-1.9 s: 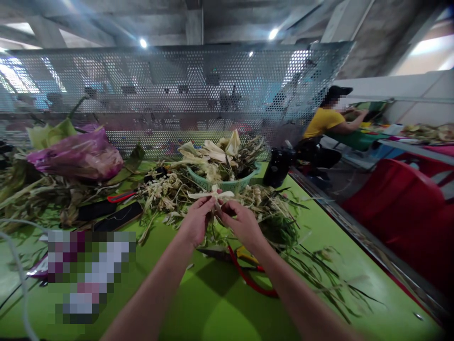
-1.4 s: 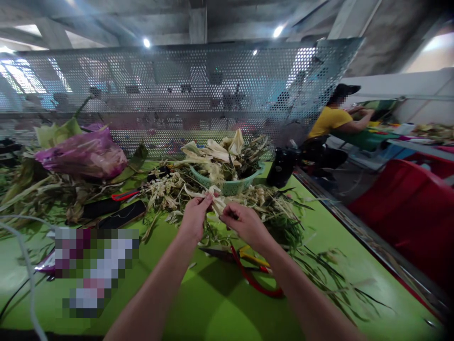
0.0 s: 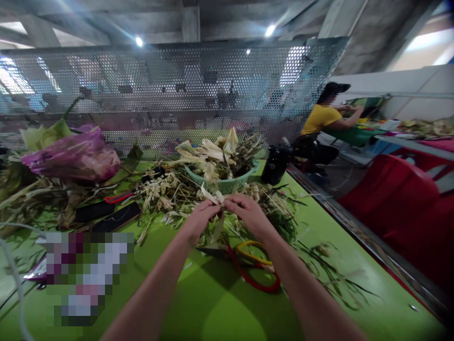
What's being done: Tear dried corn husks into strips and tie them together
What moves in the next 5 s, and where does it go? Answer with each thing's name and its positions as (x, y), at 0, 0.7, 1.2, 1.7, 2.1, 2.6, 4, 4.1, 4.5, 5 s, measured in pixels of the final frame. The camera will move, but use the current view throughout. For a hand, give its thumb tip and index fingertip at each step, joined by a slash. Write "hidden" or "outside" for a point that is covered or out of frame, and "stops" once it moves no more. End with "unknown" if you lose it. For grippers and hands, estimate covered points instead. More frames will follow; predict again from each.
left hand: (221, 206)/(225, 208) (225, 207)/(228, 209) (223, 205)/(226, 202) (231, 216)/(232, 222) (228, 207)/(229, 212) (215, 196)/(216, 199) (220, 202)/(221, 206) (222, 203)/(222, 207) (224, 204)/(223, 206) (227, 206)/(226, 209)
right hand: (226, 201)/(222, 203) (232, 195)/(230, 197) (227, 203)/(227, 201) (225, 204)/(225, 206) (235, 194)/(234, 190) (218, 207)/(221, 210) (230, 197)/(230, 201) (230, 197)/(231, 201) (227, 200)/(226, 198) (228, 199)/(228, 201)

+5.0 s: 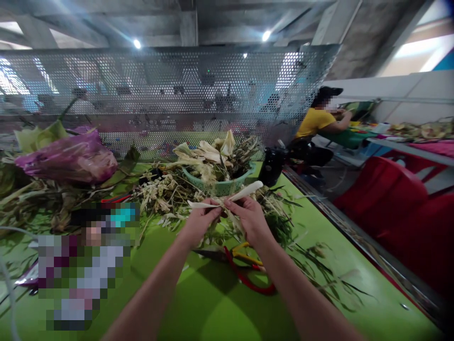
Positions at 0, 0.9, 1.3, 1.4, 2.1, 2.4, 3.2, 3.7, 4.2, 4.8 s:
pale knotted corn husk strips: (222, 203) (210, 200) (212, 200) (209, 201) (213, 201) (211, 202) (214, 199) (214, 200) (216, 200) (222, 201)
left hand: (224, 207)/(223, 210) (211, 200)/(211, 207) (215, 211)/(212, 216) (213, 207)/(212, 212) (215, 201)/(213, 205) (211, 200)/(211, 206) (215, 202)/(215, 206) (212, 203)/(212, 205) (221, 214)/(226, 212) (224, 215)/(230, 215)
right hand: (225, 201)/(225, 202) (215, 215)/(220, 216) (210, 223)/(204, 219) (215, 216)/(212, 215) (222, 206)/(221, 203) (220, 208)/(215, 206) (221, 208)/(222, 208) (221, 202)/(218, 200) (220, 206)/(221, 204) (225, 200)/(224, 203)

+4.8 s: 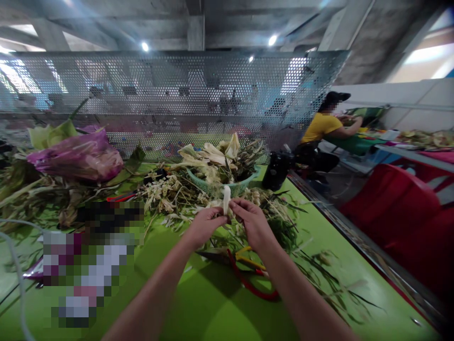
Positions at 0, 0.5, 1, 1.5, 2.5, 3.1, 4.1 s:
pale knotted corn husk strips: (226, 204) (222, 205) (221, 204) (221, 203) (207, 201) (209, 203) (215, 203)
left hand: (228, 218)/(234, 218) (223, 217)/(222, 220) (219, 222)/(217, 225) (220, 225)/(218, 229) (211, 198)/(209, 199) (216, 204)/(215, 201) (219, 202)/(216, 210)
right hand: (230, 203)/(228, 205) (226, 211)/(225, 211) (223, 215)/(222, 218) (222, 219)/(213, 216) (215, 219)/(212, 214) (215, 216)/(215, 218) (223, 206)/(222, 207)

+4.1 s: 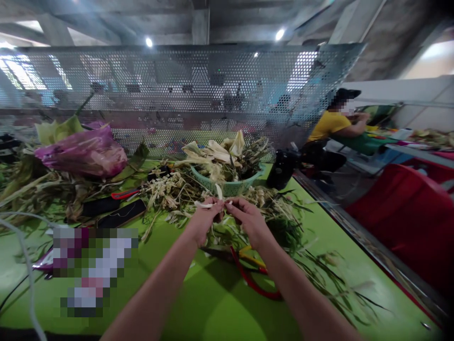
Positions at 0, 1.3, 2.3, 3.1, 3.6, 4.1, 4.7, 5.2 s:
pale knotted corn husk strips: (219, 201) (233, 206) (234, 205) (232, 206) (224, 203) stops
left hand: (224, 200)/(221, 208) (238, 220)/(235, 219) (246, 223)/(246, 228) (236, 210)/(235, 214) (227, 202)/(227, 206) (224, 201)/(223, 207) (225, 201)/(226, 200) (221, 198)/(222, 198)
right hand: (227, 204)/(227, 205) (244, 196)/(246, 202) (236, 201)/(237, 199) (237, 200)/(240, 206) (235, 203)/(236, 207) (239, 199)/(242, 198) (227, 211)/(230, 217) (226, 212)/(228, 216)

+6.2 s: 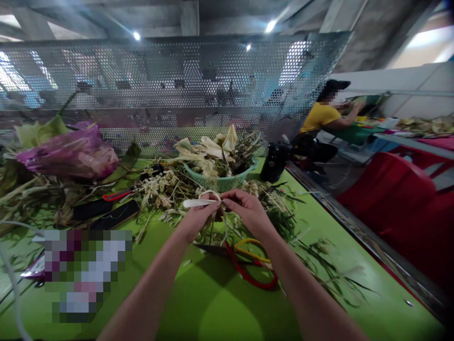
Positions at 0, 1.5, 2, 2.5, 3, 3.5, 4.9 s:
left hand: (222, 202)/(221, 206) (223, 201)/(221, 208) (218, 201)/(217, 196) (215, 197)/(214, 204) (216, 208)/(214, 211) (218, 203)/(219, 199) (214, 197)/(211, 201)
right hand: (224, 200)/(221, 198) (228, 197)/(228, 200) (223, 201)/(225, 202) (219, 205)/(222, 210) (219, 213)/(214, 213) (225, 202)/(223, 200) (223, 210)/(213, 206)

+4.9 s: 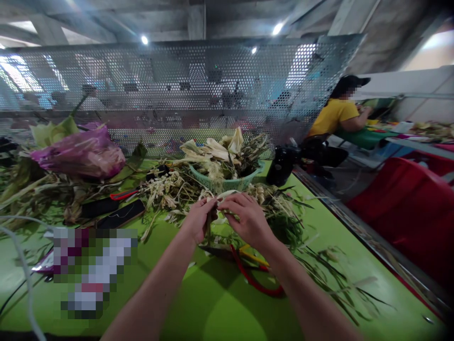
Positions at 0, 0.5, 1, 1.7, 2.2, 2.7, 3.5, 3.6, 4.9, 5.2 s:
pale knotted corn husk strips: (216, 200) (218, 202) (227, 200) (218, 199) (226, 198) (227, 198) (226, 202) (227, 202) (224, 203) (222, 204)
left hand: (220, 199)/(216, 203) (223, 202)/(220, 206) (227, 207)/(230, 210) (219, 200)/(219, 201) (223, 214)/(225, 215) (232, 210)/(237, 210) (225, 215)/(226, 218) (224, 217)/(225, 219) (223, 218)/(221, 221) (226, 218)/(221, 221)
right hand: (229, 212)/(218, 209) (225, 212)/(220, 211) (232, 202)/(231, 206) (226, 205)/(226, 208) (229, 204)/(227, 204) (233, 198)/(233, 205) (230, 207)/(230, 211) (230, 208)/(230, 213) (231, 206)/(230, 209) (227, 208)/(228, 211)

